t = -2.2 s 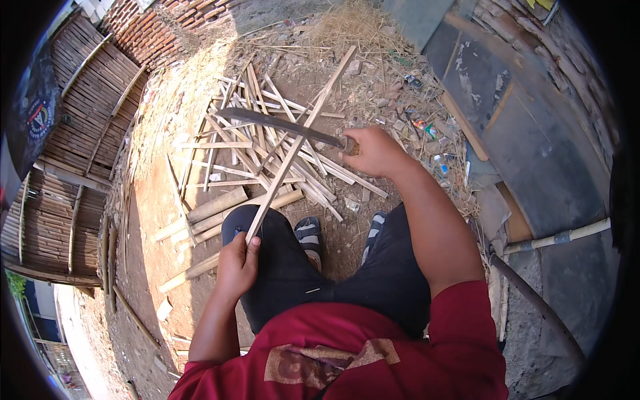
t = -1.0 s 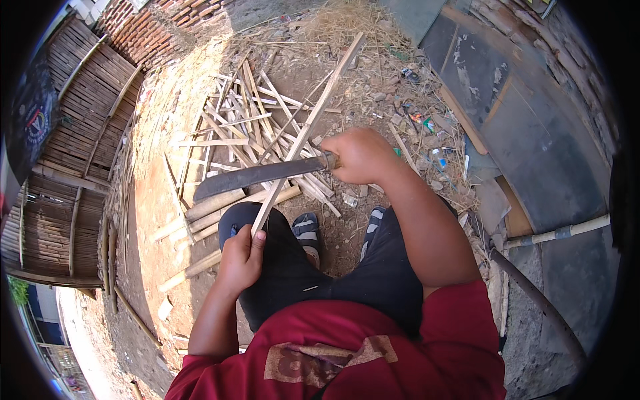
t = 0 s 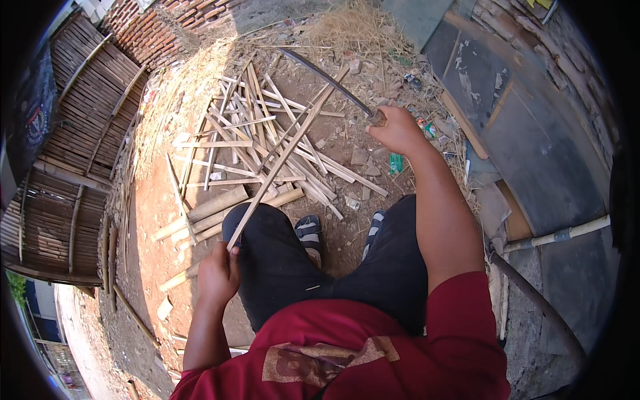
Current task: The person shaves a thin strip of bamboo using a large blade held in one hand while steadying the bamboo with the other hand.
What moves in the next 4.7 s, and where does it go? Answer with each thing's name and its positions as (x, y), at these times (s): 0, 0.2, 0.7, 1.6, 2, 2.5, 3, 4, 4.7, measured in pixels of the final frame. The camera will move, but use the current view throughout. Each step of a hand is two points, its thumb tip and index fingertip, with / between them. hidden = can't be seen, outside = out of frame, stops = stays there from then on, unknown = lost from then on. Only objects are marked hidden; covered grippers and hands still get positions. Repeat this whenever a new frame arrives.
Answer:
machete: (335, 84) (280, 162) (434, 99) (452, 80) (462, 107) (463, 111) (463, 113) (352, 81) (290, 143)
thin bamboo strip: (286, 154) (293, 153) (163, 257) hidden hidden hidden hidden hidden hidden
bamboo strip with dark patch: hidden hidden hidden hidden hidden (235, 151) (233, 149) (180, 160) (283, 177)
left hand: (236, 248)/(230, 250) (239, 250)/(233, 252) (187, 316)/(191, 325) (226, 297)/(217, 299) (253, 201)/(245, 197) (268, 179)/(262, 172) (271, 185)/(257, 175) (195, 246)/(189, 257) (246, 288)/(236, 297)
right hand: (364, 137)/(366, 121) (343, 166)/(340, 149) (415, 112)/(420, 119) (438, 96)/(443, 104) (450, 116)/(454, 125) (454, 133)/(459, 140) (454, 136)/(460, 141) (365, 129)/(374, 128) (334, 171)/(334, 155)

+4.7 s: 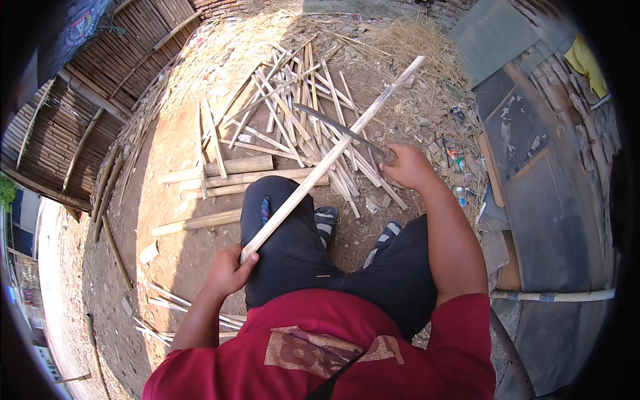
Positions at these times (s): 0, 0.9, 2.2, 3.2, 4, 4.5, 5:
machete: (347, 131) (390, 122) (409, 116) (412, 114) (410, 115) (407, 118) (400, 117)
bamboo strip with dark patch: (330, 160) (339, 165) (351, 179) (350, 180) (346, 186) stops
left hand: (259, 256)/(243, 262) (255, 261)/(237, 263) (309, 389)/(330, 385) (274, 397)/outside unknown
right hand: (379, 171)/(383, 156) (401, 153)/(406, 143) (390, 143)/(389, 142) (393, 140)/(392, 140) (391, 143)/(389, 142) (390, 144)/(389, 143) (384, 148)/(383, 146)

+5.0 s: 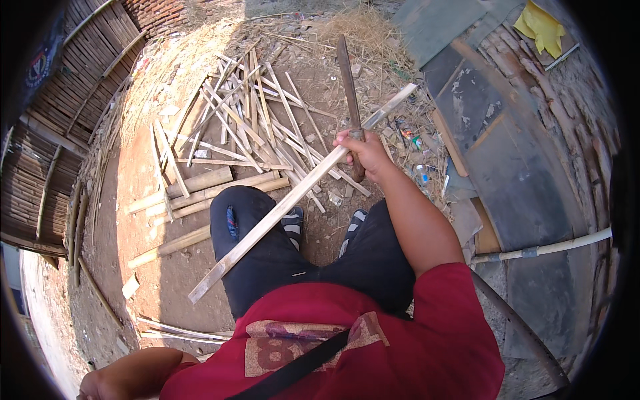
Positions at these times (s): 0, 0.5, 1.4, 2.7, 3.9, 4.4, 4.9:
machete: (352, 107) (341, 106) (281, 135) (348, 110) (379, 167) (378, 163) (384, 107)
bamboo strip with dark patch: (305, 186) (312, 178) (280, 139) (298, 153) (297, 158) (288, 163) (287, 159)
right hand: (340, 140)/(339, 138) (332, 145)/(333, 142) (328, 162)/(332, 144) (356, 140)/(364, 129) (380, 180)/(388, 185) (376, 174)/(382, 182) (385, 116)/(393, 125)

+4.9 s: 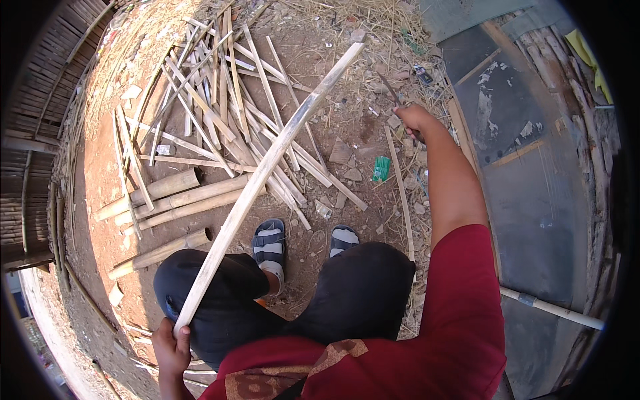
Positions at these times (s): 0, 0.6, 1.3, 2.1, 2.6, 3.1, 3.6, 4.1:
machete: (394, 96) (396, 112) (406, 179) (408, 177) (418, 113) (411, 163) (424, 116) (408, 165)
bamboo strip with dark patch: (258, 180) (259, 169) (256, 166) (255, 166) (256, 162) (257, 166) (262, 161) (255, 161)
right hand: (394, 108)/(404, 122) (394, 124)/(400, 136) (406, 186)/(411, 195) (410, 187)/(417, 195) (418, 127)/(425, 133) (410, 175)/(418, 182) (430, 124)/(436, 143) (409, 173)/(416, 179)

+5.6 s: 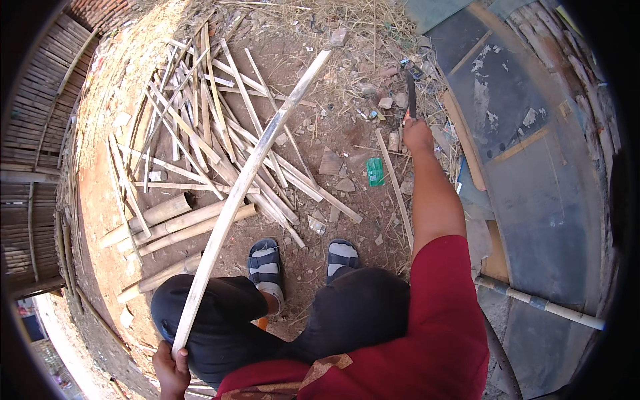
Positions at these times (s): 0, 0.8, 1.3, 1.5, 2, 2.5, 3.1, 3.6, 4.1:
machete: (412, 100) (389, 107) (334, 127) (227, 233) (277, 153) (341, 112) (234, 185) (246, 198) (337, 137)
bamboo strip with dark patch: (238, 192) (224, 204) (219, 240) (217, 234) (231, 237) (162, 212) (182, 233) (224, 249) (231, 251)
left hand: (184, 349)/(175, 358) (196, 345)/(187, 348) (201, 357)/(191, 360) (199, 354)/(189, 359) (199, 352)/(186, 355) (177, 356)/(171, 360) (179, 351)/(171, 358) (198, 362)/(186, 366) (193, 357)/(182, 361)
right hand: (408, 117)/(417, 126) (394, 171)/(418, 146) (351, 188)/(373, 157) (305, 250)/(301, 219) (360, 199)/(363, 170) (391, 178)/(399, 148) (323, 228)/(318, 185) (324, 224)/(314, 194) (362, 168)/(370, 139)

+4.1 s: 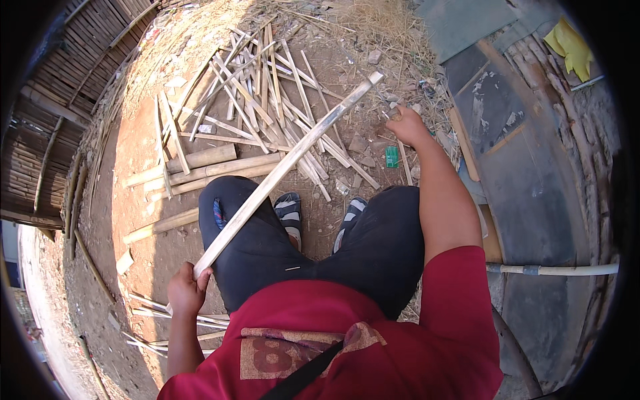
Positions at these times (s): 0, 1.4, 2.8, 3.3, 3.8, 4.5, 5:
machete: (372, 103) (335, 90) (274, 159) (276, 172) (310, 101) (278, 161) (297, 124)
bamboo strip with dark patch: (283, 168) (282, 160) (268, 158) (277, 159) (281, 158) (281, 155) (285, 153)
left hand: (211, 269)/(194, 276) (212, 271)/(197, 279) (216, 273)/(205, 284) (210, 279)/(202, 284) (210, 276)/(202, 280) stops
right hand: (386, 122)/(392, 109) (370, 131)/(370, 113) (344, 158)/(336, 141) (342, 162)/(333, 147) (351, 140)/(352, 131) (345, 160)/(336, 138) (355, 147)/(349, 124)

